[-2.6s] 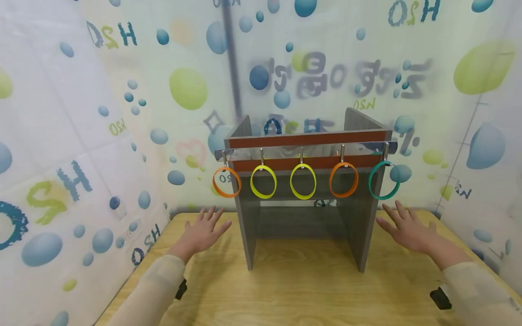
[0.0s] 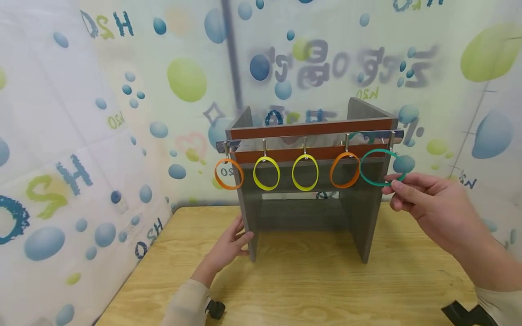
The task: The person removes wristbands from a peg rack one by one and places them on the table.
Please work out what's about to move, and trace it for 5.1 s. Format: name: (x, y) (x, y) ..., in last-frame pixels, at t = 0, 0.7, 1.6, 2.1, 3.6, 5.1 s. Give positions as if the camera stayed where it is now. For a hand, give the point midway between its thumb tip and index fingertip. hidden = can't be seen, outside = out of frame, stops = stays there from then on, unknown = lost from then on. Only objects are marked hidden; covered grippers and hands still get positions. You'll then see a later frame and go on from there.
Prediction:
teal wristband: (381, 168) (330, 200) (271, 255) (250, 280) (250, 292) (249, 292)
right hand: (388, 188) (335, 213) (275, 260) (253, 283) (252, 291) (351, 186)

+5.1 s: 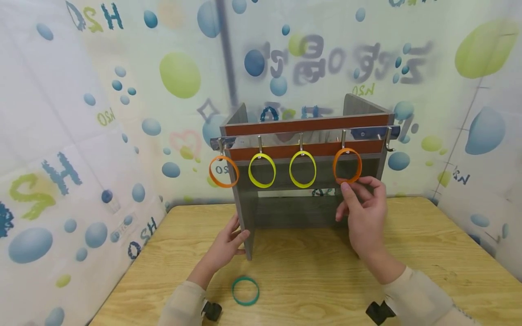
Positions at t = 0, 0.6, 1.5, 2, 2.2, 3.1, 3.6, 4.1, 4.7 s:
orange wristband: (347, 167) (341, 168) (339, 162) (339, 160) (337, 163) (292, 226) (288, 252) (281, 283) (272, 297)
right hand: (348, 183) (343, 179) (345, 171) (349, 168) (345, 172) (302, 227) (297, 255) (287, 284) (278, 296)

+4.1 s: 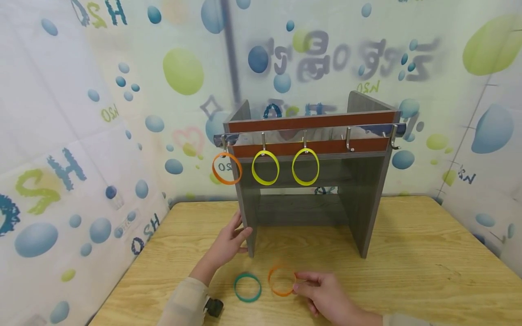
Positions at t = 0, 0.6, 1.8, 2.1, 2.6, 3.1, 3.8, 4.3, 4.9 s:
orange wristband: (283, 281) (274, 295) (270, 285) stops
yellow wristband: (305, 168) (305, 168) (305, 168) (305, 168) (305, 168) (305, 168) (306, 168) (305, 165) (310, 158)
right hand: (289, 281) (280, 293) (276, 277) (280, 276) (285, 254) (303, 195) (306, 183) (307, 180) (313, 173)

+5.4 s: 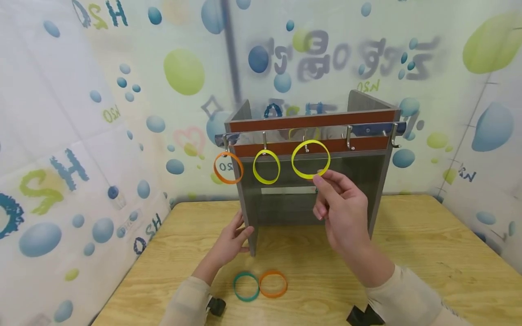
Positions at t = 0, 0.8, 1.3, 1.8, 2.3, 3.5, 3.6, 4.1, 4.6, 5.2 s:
yellow wristband: (311, 159) (313, 202) (315, 216) (312, 230) (304, 254) (302, 281) stops
right hand: (312, 175) (317, 213) (319, 226) (317, 240) (311, 261) (310, 281) stops

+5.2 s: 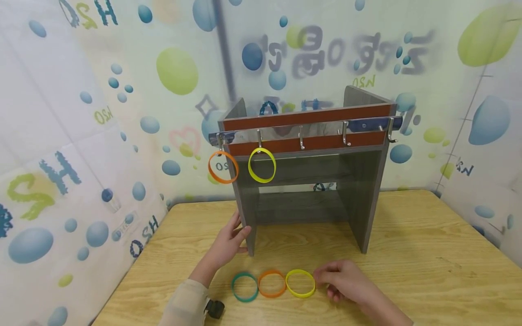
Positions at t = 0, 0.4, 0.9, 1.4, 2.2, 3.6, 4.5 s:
right hand: (310, 278) (312, 262) (302, 233) (286, 209) (267, 183) (267, 174) (275, 184)

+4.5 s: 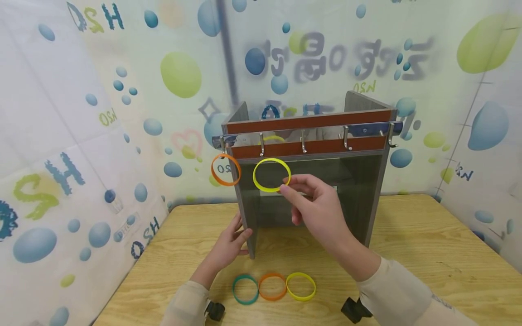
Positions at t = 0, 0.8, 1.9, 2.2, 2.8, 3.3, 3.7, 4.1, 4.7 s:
yellow wristband: (272, 175) (289, 199) (314, 222) (317, 225) (327, 229) (332, 236) (333, 251) (335, 263) (336, 276)
right hand: (277, 187) (296, 210) (322, 227) (327, 229) (337, 230) (340, 237) (342, 250) (344, 264) (344, 276)

